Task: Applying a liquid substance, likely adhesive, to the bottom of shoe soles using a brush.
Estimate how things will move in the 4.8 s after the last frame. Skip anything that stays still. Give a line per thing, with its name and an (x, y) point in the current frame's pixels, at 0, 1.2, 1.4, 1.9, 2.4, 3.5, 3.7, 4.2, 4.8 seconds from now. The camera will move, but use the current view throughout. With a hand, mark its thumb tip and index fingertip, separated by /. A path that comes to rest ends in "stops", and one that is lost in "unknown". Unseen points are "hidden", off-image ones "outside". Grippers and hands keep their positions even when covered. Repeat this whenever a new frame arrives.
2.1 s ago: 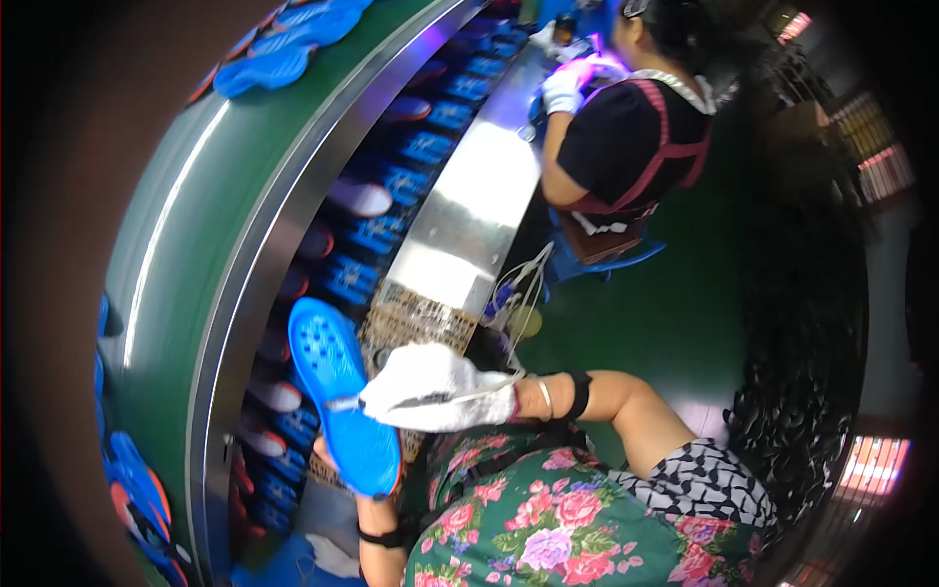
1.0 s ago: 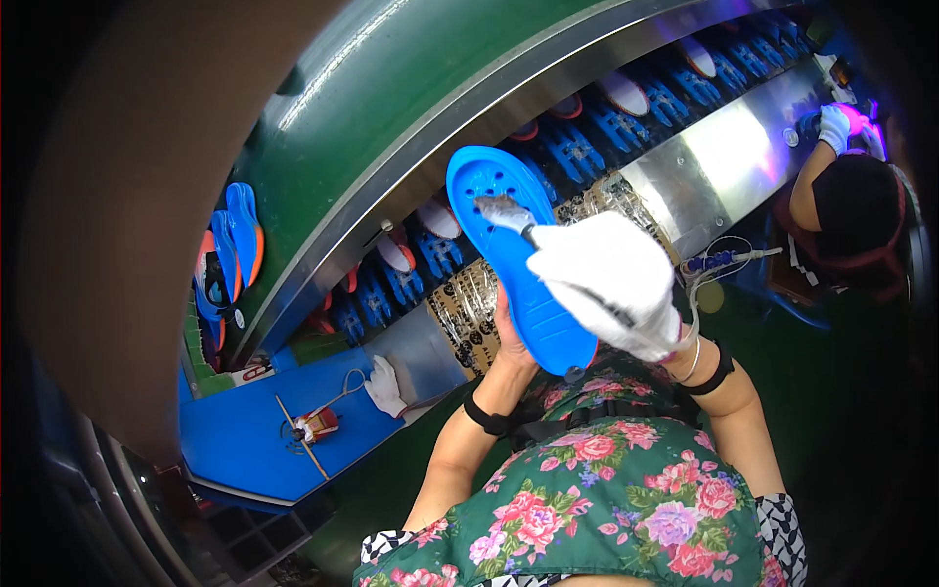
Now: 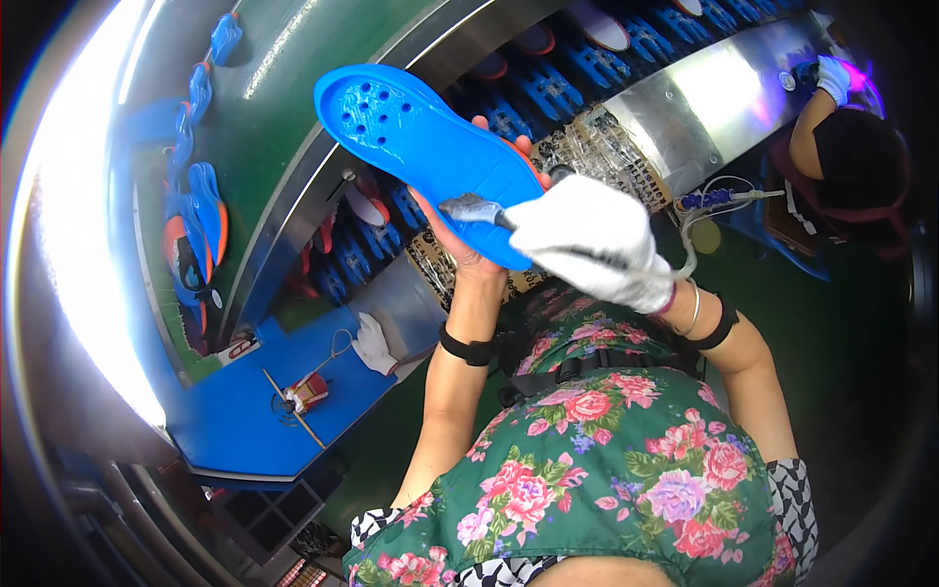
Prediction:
glue brush with black handle and feed tube: (506, 219) (521, 296) (527, 264) (512, 294) (515, 231) (529, 211) (527, 225) (574, 213) (651, 199)
blue shoe sole with orange edge: (437, 161) (480, 152) (493, 162) (513, 151) (486, 166) hidden hidden hidden hidden
left hand: (397, 190)/(479, 122) (410, 163)/(517, 127) (422, 160)/(532, 148) (438, 154)/(540, 146) (411, 176)/(504, 148) (227, 240)/(204, 267) (248, 206)/(191, 247) (259, 129)/(237, 129) outside
right hand: (537, 252)/(526, 241) (552, 327)/(533, 322) (559, 289)/(547, 281) (544, 318)/(534, 310) (545, 242)/(529, 222) (550, 211)/(541, 196) (547, 221)/(540, 206) (595, 215)/(586, 202) (667, 199)/(661, 186)

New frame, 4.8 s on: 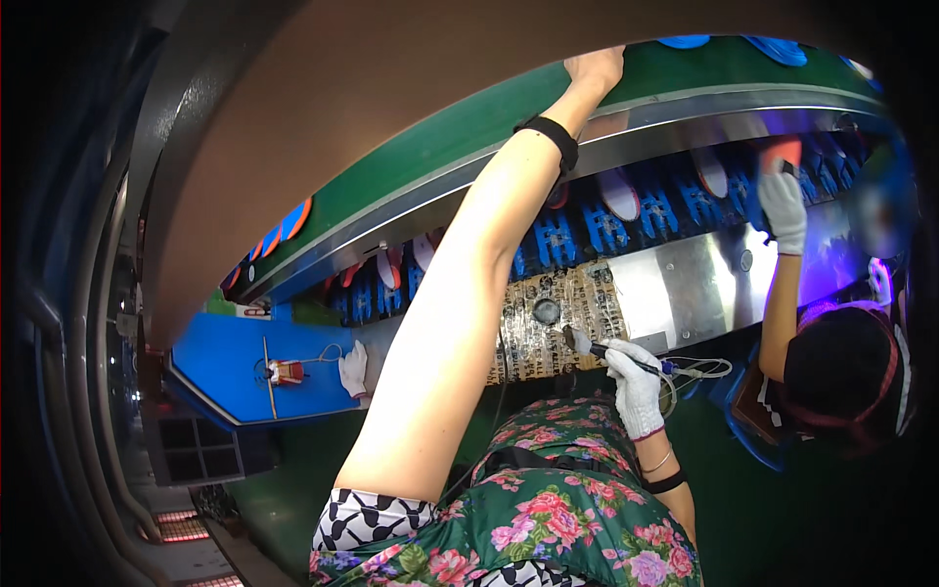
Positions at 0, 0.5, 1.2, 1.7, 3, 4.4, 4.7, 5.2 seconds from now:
glue brush with black handle and feed tube: (599, 351) (575, 341) (452, 328) (418, 282) (440, 341) (475, 342) (468, 357) (482, 362)
blue shoe sole with orange edge: (503, 111) (376, 217) (462, 373) (444, 328) (461, 308) (447, 267) (469, 280) (468, 248)
left hand: (625, 42)/(610, 38) (322, 243)/(299, 230) (423, 337)/(483, 344) (394, 309)/(451, 287) (413, 290)/(479, 278) (392, 254)/(471, 254) (419, 240)/(502, 264) (415, 208)/(498, 226)
right hand: (612, 355)/(612, 343) (589, 342)/(589, 331) (464, 338)/(462, 316) (436, 314)/(423, 297) (462, 362)/(453, 349) (486, 370)/(483, 358) (480, 388)/(468, 375) (502, 369)/(497, 355)

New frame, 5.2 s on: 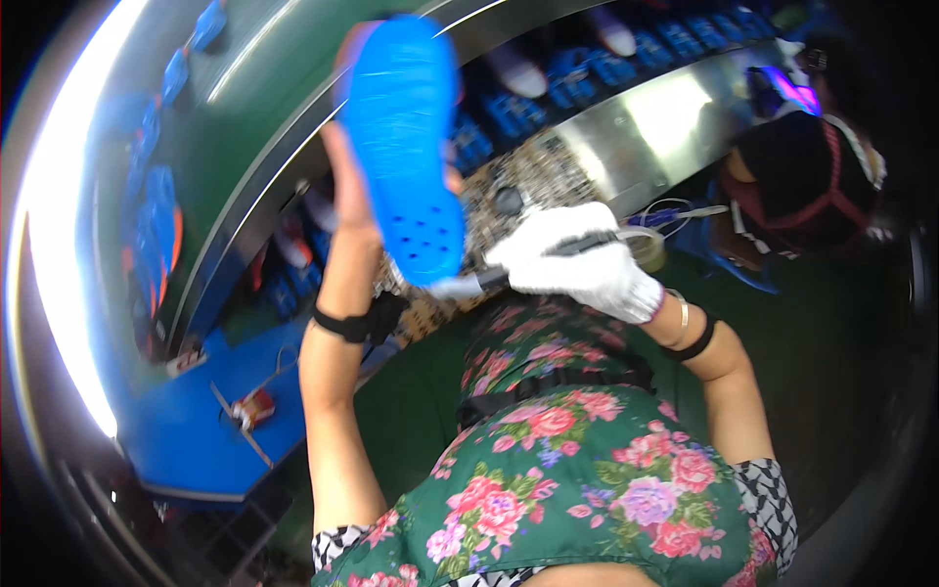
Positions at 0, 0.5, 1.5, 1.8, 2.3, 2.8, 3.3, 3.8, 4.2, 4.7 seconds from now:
glue brush with black handle and feed tube: (493, 277) (478, 138) (439, 210) (442, 229) (457, 213) (479, 236) (482, 309) (486, 310) (487, 274) (471, 141)
blue shoe sole with orange edge: (405, 150) (339, 128) (454, 213) (433, 194) (399, 166) (400, 163) (420, 155) (474, 163) (461, 156) (453, 198)
left hand: (316, 132)/(432, 112) (281, 185)/(351, 113) (427, 249)/(476, 212) (411, 230)/(480, 174) (360, 208)/(447, 132) (356, 196)/(450, 130) (362, 191)/(469, 140) (405, 168)/(501, 161) (396, 167)/(500, 152) (389, 221)/(472, 188)
right hand: (523, 275)/(509, 260) (525, 137)/(507, 117) (489, 251)/(464, 225) (486, 248)/(472, 227) (491, 253)/(479, 233) (504, 272)/(496, 261) (506, 303)/(494, 287) (521, 324)/(508, 317) (514, 294)/(505, 276) (508, 164)/(492, 145)

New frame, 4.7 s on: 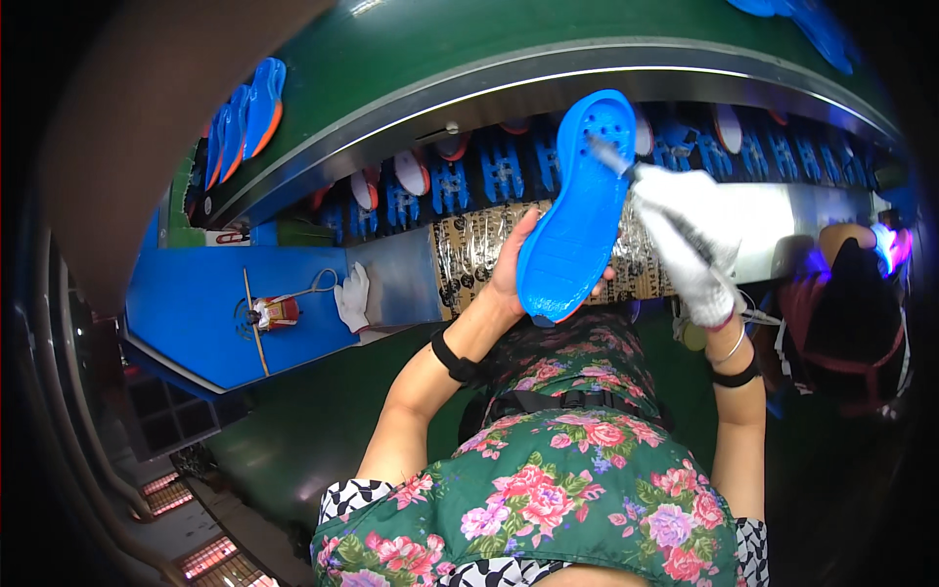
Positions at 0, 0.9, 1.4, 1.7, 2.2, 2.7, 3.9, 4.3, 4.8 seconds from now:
glue brush with black handle and feed tube: (634, 175) (581, 248) (616, 254) (654, 259) (677, 249) (688, 199) (635, 204) (623, 234) (610, 276)
blue shoe sole with orange edge: hidden hidden hidden outside outside (556, 186) (586, 230) (571, 225) (574, 192)
left hand: (518, 202)/(596, 209) (306, 113)/(236, 131) (468, 39)/(434, 7) (740, 25)/outside outside/(523, 3) (544, 200)/(558, 183) (519, 200)/(577, 186) (504, 200)/(563, 188) (498, 186)/(607, 190)
right hand: (652, 207)/(651, 187) (602, 255)/(602, 240) (631, 262)/(629, 250) (666, 270)/(664, 258) (687, 260)/(682, 246) (705, 226)/(703, 199) (638, 267)/(635, 237) (637, 284)/(633, 268) (626, 309)/(628, 294)

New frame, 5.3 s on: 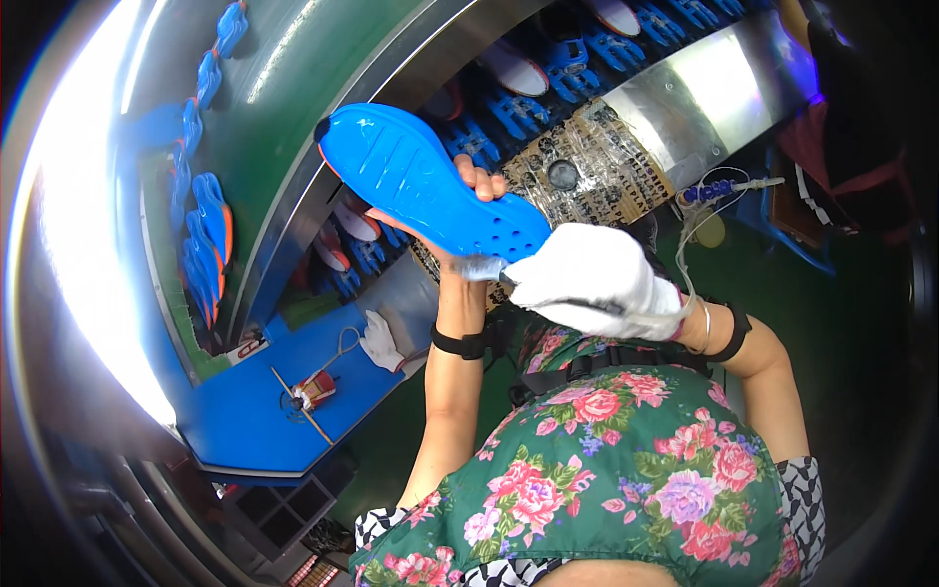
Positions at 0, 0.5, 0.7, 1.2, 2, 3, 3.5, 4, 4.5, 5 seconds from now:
glue brush with black handle and feed tube: (508, 274) (521, 260) (526, 292) (544, 163) (551, 132) (516, 197) (539, 210) (548, 234) (547, 253) (557, 233)
blue shoe sole with orange edge: (428, 188) (471, 170) (500, 174) (510, 181) (532, 182) (473, 144) (460, 140) (485, 143) (518, 154) (508, 152)
left hand: (365, 227)/(436, 150) (379, 163)/(493, 132) (413, 146)/(525, 140) (476, 171)/(517, 155) (488, 198)/(553, 162) (445, 170)/(521, 111) (422, 167)/(494, 99) (429, 162)/(529, 123) (461, 145)/(554, 138) (446, 144)/(538, 131)
right hand: (541, 300)/(529, 291) (554, 287)/(534, 279) (561, 316)/(531, 313) (572, 177)/(562, 155) (589, 180)/(580, 153) (554, 233)/(543, 212) (570, 249)/(555, 237) (577, 253)/(570, 238) (582, 283)/(563, 277) (584, 244)/(575, 225)

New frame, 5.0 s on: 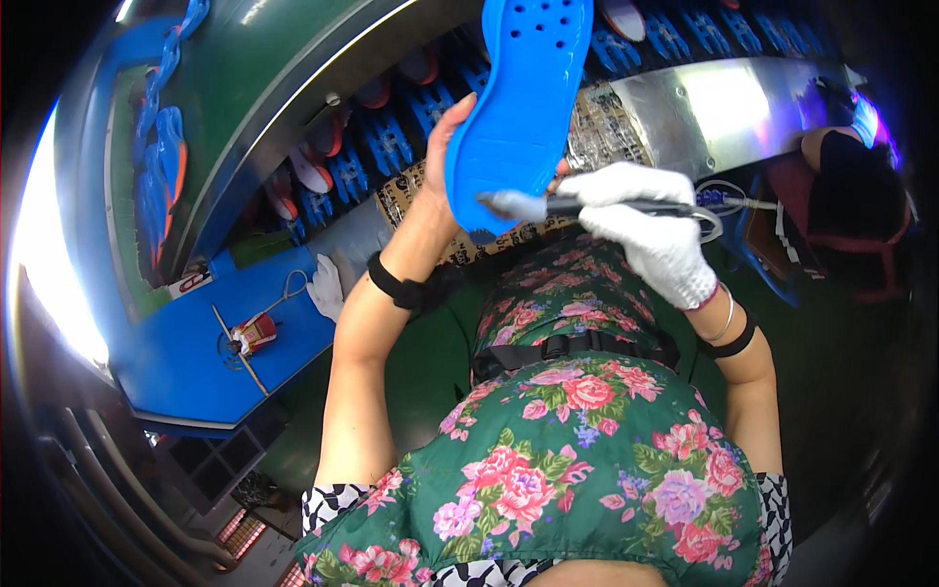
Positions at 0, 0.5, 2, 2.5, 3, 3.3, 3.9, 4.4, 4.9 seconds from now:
glue brush with black handle and feed tube: (559, 207) (566, 159) (598, 173) (608, 173) (604, 155) (535, 157) (477, 161) (511, 158) (509, 221)
blue shoe sole with orange edge: (519, 114) (414, 154) hidden hidden hidden hidden hidden hidden hidden
blue shoe sole with orange edge: hidden hidden hidden outside (387, 152) (491, 198) (498, 178) (495, 179) (486, 169)
left hand: (455, 91)/(552, 101) (331, 205)/(452, 130) outside outside (383, 172)/(407, 144) (434, 218)/(512, 171) (427, 180)/(507, 142) (425, 180)/(493, 135) (406, 174)/(507, 131)
right hand: (584, 224)/(579, 203) (600, 178)/(590, 151) (617, 179)/(611, 165) (629, 177)/(619, 164) (632, 156)/(613, 137) (571, 168)/(553, 145) (516, 235)/(491, 197) (547, 204)/(538, 180) (539, 261)/(520, 252)

